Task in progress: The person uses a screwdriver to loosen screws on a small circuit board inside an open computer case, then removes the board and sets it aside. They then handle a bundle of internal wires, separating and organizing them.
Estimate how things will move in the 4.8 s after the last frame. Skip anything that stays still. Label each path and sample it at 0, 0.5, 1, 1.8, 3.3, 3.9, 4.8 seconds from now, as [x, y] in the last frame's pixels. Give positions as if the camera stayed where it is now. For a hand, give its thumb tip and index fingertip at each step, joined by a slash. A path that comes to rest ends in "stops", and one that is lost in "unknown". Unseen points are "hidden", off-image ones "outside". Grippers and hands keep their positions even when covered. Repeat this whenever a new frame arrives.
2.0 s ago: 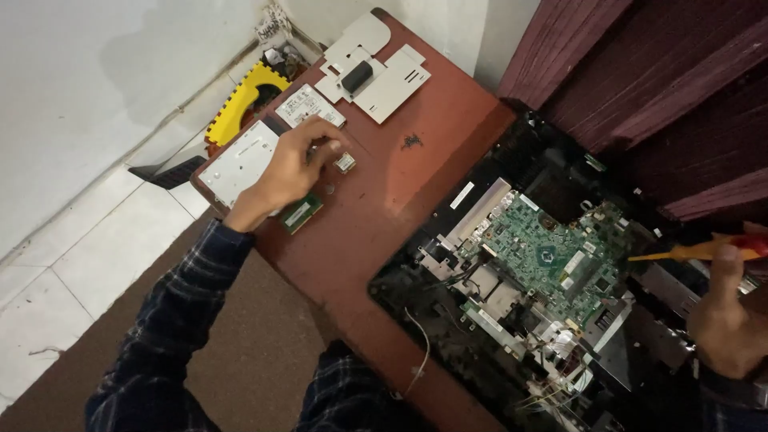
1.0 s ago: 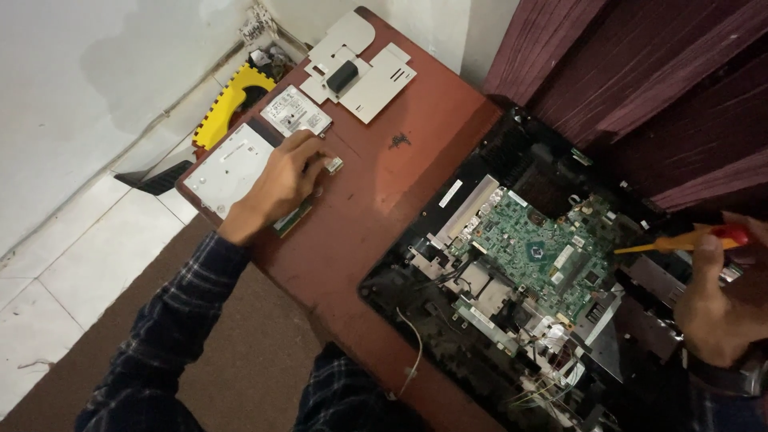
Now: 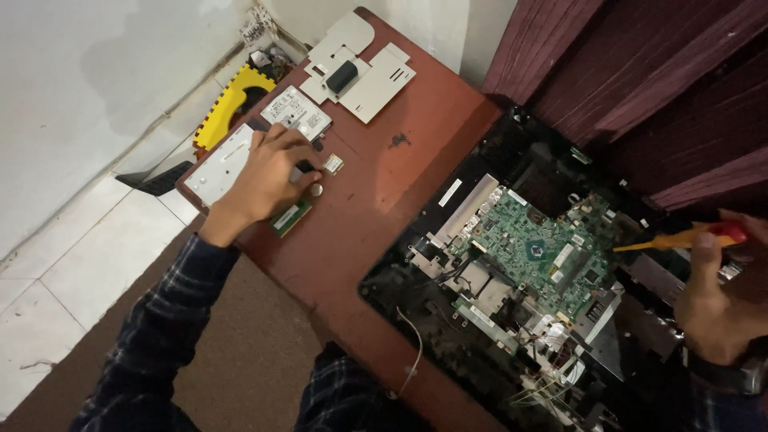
yellow screwdriver with red cap: [684, 239] [686, 240] [687, 239] [715, 237] [720, 289] [666, 411] [604, 364]
bundle of thin colored wires: [542, 388] [542, 388] [542, 388] [542, 388] [542, 388] [542, 388] [567, 418]
left hand: [323, 183]/[320, 174] [325, 166]/[321, 167] [334, 162]/[335, 164] [485, 192]/[493, 165] [559, 238]/[563, 234] [457, 287]/[458, 271] outside
right hand: [704, 230]/[741, 220] [707, 231]/[740, 220] [708, 230]/[746, 220] [751, 227]/outside [721, 236]/[721, 223] [664, 365]/[645, 342] [599, 374]/[635, 347]

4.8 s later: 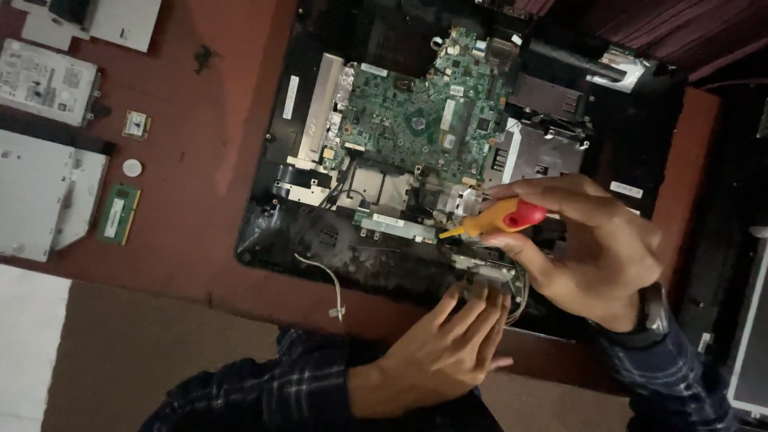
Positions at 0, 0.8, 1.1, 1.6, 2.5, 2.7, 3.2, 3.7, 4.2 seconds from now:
yellow screwdriver with red cap: [492, 221] [486, 219] [479, 239] [476, 239] [472, 242] [477, 236] [456, 244] [464, 232] [473, 238]
bundle of thin colored wires: [494, 276] [491, 278] [490, 292] [463, 290] stops
left hand: [517, 357]/[508, 296] [498, 325]/[508, 299] [507, 359]/[498, 310] [421, 240]/[427, 217] [460, 253]/[471, 231] [462, 273]/[462, 235] [417, 304]/[411, 240] [451, 292]/[462, 199] [462, 255]/[476, 227]
right hand: [490, 234]/[517, 188] [485, 234]/[530, 191] [484, 273]/[512, 226] [474, 265]/[496, 230] [466, 270]/[482, 237] [464, 256]/[491, 230] [459, 265]/[473, 244] [460, 233]/[478, 207] [466, 252]/[483, 227]

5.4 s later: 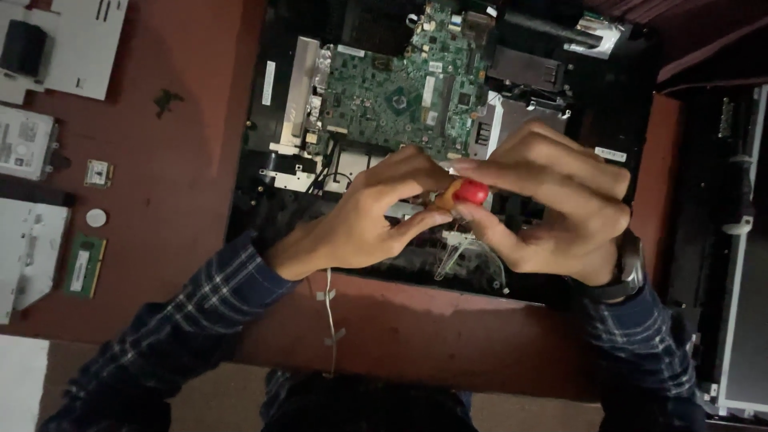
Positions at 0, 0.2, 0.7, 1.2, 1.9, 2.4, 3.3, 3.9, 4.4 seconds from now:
yellow screwdriver with red cap: [456, 196] [451, 194] [448, 195] [443, 209] [451, 194] stops
left hand: [449, 218]/[461, 195] [441, 212]/[458, 173] [447, 222]/[447, 189] [440, 218]/[449, 203] [443, 212]/[444, 196] [449, 217]/[445, 193] [445, 215]/[453, 191] [444, 212]/[458, 191] [448, 219]/[446, 191]
right hand: [452, 198]/[463, 170] [456, 202]/[471, 188] [449, 206]/[461, 203] [428, 227]/[438, 216] [461, 197]/[468, 199] [450, 199]/[474, 202] [463, 197]/[482, 203] [478, 199]/[485, 191] [460, 194]/[482, 182]

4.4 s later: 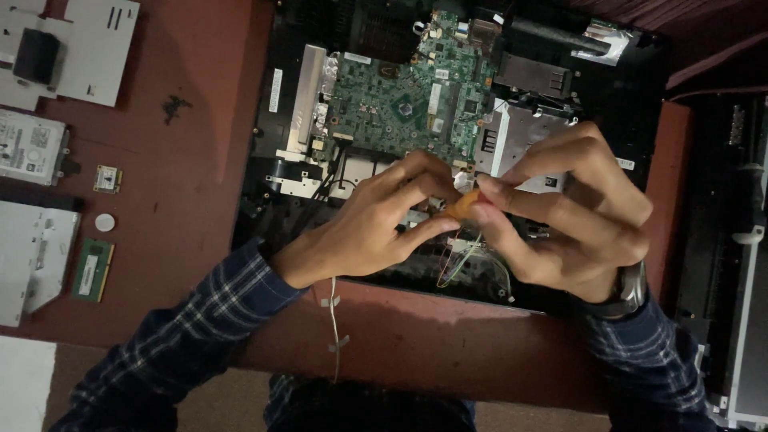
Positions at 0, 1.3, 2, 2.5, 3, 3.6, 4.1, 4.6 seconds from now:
right hand: [470, 205]/[492, 194] [468, 213]/[477, 207] [458, 215]/[489, 211] [462, 225]/[483, 209] [467, 210]/[483, 200] [477, 208]/[486, 203] [486, 204]/[494, 196] [479, 205]/[497, 192]

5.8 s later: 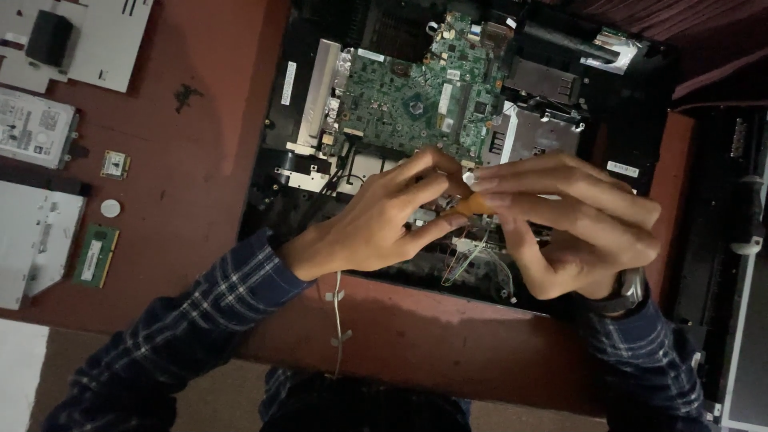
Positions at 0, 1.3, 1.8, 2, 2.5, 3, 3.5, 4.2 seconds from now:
yellow screwdriver with red cap: [474, 204] [558, 187] [558, 184] [455, 205] [378, 197] [364, 201] [356, 194] [357, 197]
left hand: [462, 220]/[469, 192] [458, 217]/[460, 189] [411, 201]/[412, 186] [352, 200]/[332, 189] [343, 210]/[321, 202] [340, 199]/[347, 187] [337, 189]/[340, 179] [340, 195]/[341, 182]
right hand: [504, 202]/[491, 202] [581, 191]/[634, 154] [595, 193]/[658, 154] [482, 217]/[513, 175] [388, 207]/[404, 170] [378, 212]/[384, 169] [371, 203]/[376, 191] [384, 206]/[383, 183]

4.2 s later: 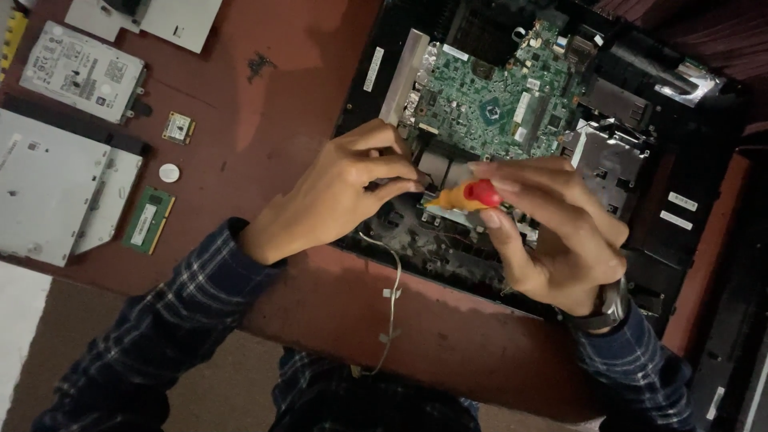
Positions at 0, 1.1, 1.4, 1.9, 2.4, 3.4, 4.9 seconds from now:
yellow screwdriver with red cap: [462, 197] [469, 234] [474, 234] [475, 226] [472, 201] stops
left hand: [417, 190]/[420, 177] [460, 136]/[461, 143] [474, 112]/[471, 128] [454, 118]/[491, 102] [447, 200]/[465, 192] [457, 209]/[475, 196] [456, 219]/[464, 193]
right hand: [488, 209]/[497, 187] [494, 251]/[489, 258] [491, 262]/[480, 258] [470, 248]/[492, 244] [500, 211]/[499, 205] [480, 219]/[495, 191] [481, 222]/[503, 197]

